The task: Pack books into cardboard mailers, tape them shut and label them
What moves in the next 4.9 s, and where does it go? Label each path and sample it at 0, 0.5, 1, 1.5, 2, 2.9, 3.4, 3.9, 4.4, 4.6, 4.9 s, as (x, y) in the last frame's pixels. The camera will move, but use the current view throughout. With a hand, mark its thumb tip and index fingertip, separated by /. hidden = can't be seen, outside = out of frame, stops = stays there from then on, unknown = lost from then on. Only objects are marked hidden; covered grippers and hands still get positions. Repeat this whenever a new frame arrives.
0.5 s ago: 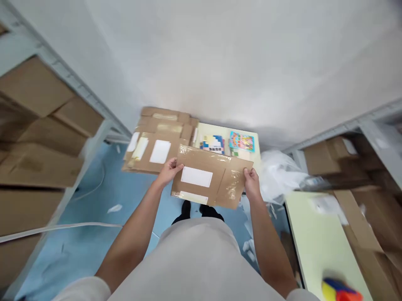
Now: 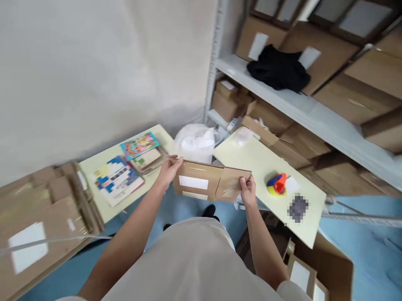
small cardboard box with white label: (210, 181) (285, 160) (285, 140) (284, 140) (287, 142) (287, 146) (279, 148) (279, 145) stops
left hand: (184, 159)/(179, 157) (247, 150)/(240, 144) (251, 143)/(249, 135) (256, 141)/(253, 140) (263, 153)/(262, 148) (253, 148)/(256, 136) (253, 153)/(257, 145) (256, 153)/(259, 141) (258, 153)/(261, 140) (258, 154)/(261, 141) (264, 158)/(270, 150)
right hand: (243, 177)/(242, 175) (289, 185)/(283, 183) (284, 167)/(296, 168) (287, 165)/(287, 164) (282, 164)/(285, 159) (281, 163)/(297, 158) (273, 169)/(282, 163) (269, 169)/(283, 161) (272, 170)/(284, 162) (272, 172)/(283, 163) (275, 169)/(287, 165)

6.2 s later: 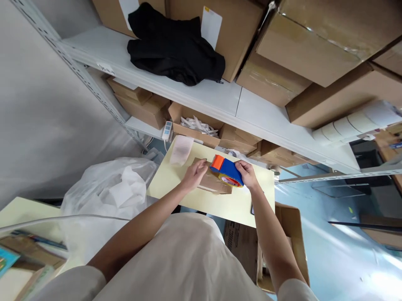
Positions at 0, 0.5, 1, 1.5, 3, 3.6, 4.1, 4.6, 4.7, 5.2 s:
small cardboard box with white label: (210, 180) (210, 180) (210, 180) (210, 178) (243, 175) (234, 183) (223, 192) (223, 195) (223, 195) (219, 193)
blue and orange tape dispenser: (227, 171) (227, 172) (227, 175) (227, 176) (256, 188) (241, 188) (247, 192) (235, 196) stops
left hand: (209, 167)/(210, 163) (215, 164)/(214, 167) (188, 161)/(188, 165) (186, 168)/(183, 161) (222, 192)/(232, 173) (220, 194)/(230, 185) (213, 197)/(223, 180) (202, 186)/(203, 180) (200, 186)/(204, 181) (180, 177)/(178, 169)
right hand: (236, 164)/(234, 169) (236, 167)/(234, 170) (234, 169)/(233, 174) (232, 170)/(231, 173) (258, 183)/(256, 186) (240, 181)/(240, 183) (253, 195)/(252, 191) (229, 206)/(232, 193) (222, 204)/(231, 189) (218, 193)/(223, 183)

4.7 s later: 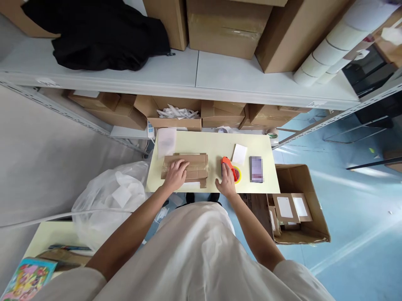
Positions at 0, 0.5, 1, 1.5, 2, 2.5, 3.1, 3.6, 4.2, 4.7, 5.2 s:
small cardboard box with white label: (185, 170) (185, 167) (191, 165) (189, 164) (193, 167) (194, 169) (193, 154) (195, 152) (195, 152) (192, 152) (188, 156)
white foam-wrapped packet: (166, 141) (166, 141) (166, 141) (166, 141) (166, 141) (166, 141) (166, 141) (166, 141) (154, 139) (191, 153) (184, 157)
left hand: (185, 170)/(190, 164) (161, 167)/(161, 161) (173, 158)/(170, 152) (179, 182)/(169, 162) (170, 164)/(165, 154) (180, 179)/(175, 169) (181, 168)/(176, 151) (159, 149)/(160, 150) (153, 148)/(150, 145) (181, 153)/(186, 150) (164, 155)/(154, 148)
right hand: (216, 180)/(221, 164) (205, 171)/(210, 161) (211, 162)/(216, 155) (206, 179)/(216, 163) unknown

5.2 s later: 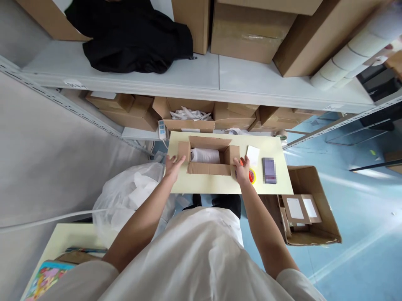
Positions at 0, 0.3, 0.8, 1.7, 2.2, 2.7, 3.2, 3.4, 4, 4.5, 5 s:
small cardboard box with white label: (209, 156) (209, 157) (208, 160) (208, 159) (208, 165) (203, 167) (203, 167) (203, 167) (207, 161) (213, 162) (201, 158)
blue and orange tape dispenser: (249, 172) (249, 172) (249, 172) (243, 170) (221, 156) (219, 160) (224, 164) (223, 163) (223, 159) (246, 162) (230, 157)
left hand: (184, 155)/(173, 149) (196, 178)/(196, 158) (192, 165)/(187, 153) (203, 170)/(203, 154) (202, 175)/(206, 161) (203, 156)/(206, 158) (181, 160)/(180, 162) (186, 161)/(187, 163) (204, 175)/(198, 152) (208, 178)/(204, 150) (220, 176)/(213, 153)
right hand: (234, 159)/(241, 152) (226, 172)/(221, 158) (227, 165)/(230, 150) (237, 175)/(240, 174) (228, 149)/(235, 158) (222, 154)/(232, 160) (225, 156)/(237, 162) (224, 156)/(235, 162) (225, 156)/(236, 163) (246, 158)/(253, 164) (231, 153)/(238, 159)

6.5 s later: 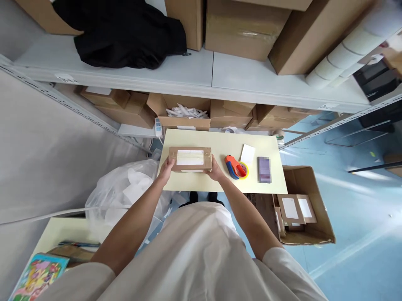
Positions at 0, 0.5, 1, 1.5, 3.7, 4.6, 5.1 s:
small cardboard box with white label: (190, 159) (197, 159) (198, 156) (206, 154) (204, 150) (208, 155) (207, 160)
blue and orange tape dispenser: (236, 167) (236, 167) (236, 168) (242, 169) hidden (221, 163) (228, 191)
right hand: (205, 173)/(210, 155) (215, 160)/(219, 158) (230, 174)/(233, 170) (245, 172)/(245, 178) unknown

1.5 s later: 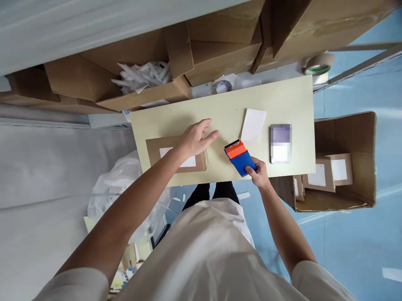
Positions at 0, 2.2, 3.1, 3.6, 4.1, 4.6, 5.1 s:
small cardboard box with white label: (177, 155) (174, 146) (176, 160) (179, 165) (164, 155) (166, 158) (169, 160)
blue and orange tape dispenser: (241, 158) hidden (212, 150) (226, 183) (216, 142) (209, 177) (211, 140)
left hand: (216, 135)/(213, 127) (180, 123)/(174, 119) (193, 147)/(192, 134) (191, 141)/(184, 128) (192, 152)/(182, 124) (192, 147)/(179, 122) (195, 152)/(185, 122)

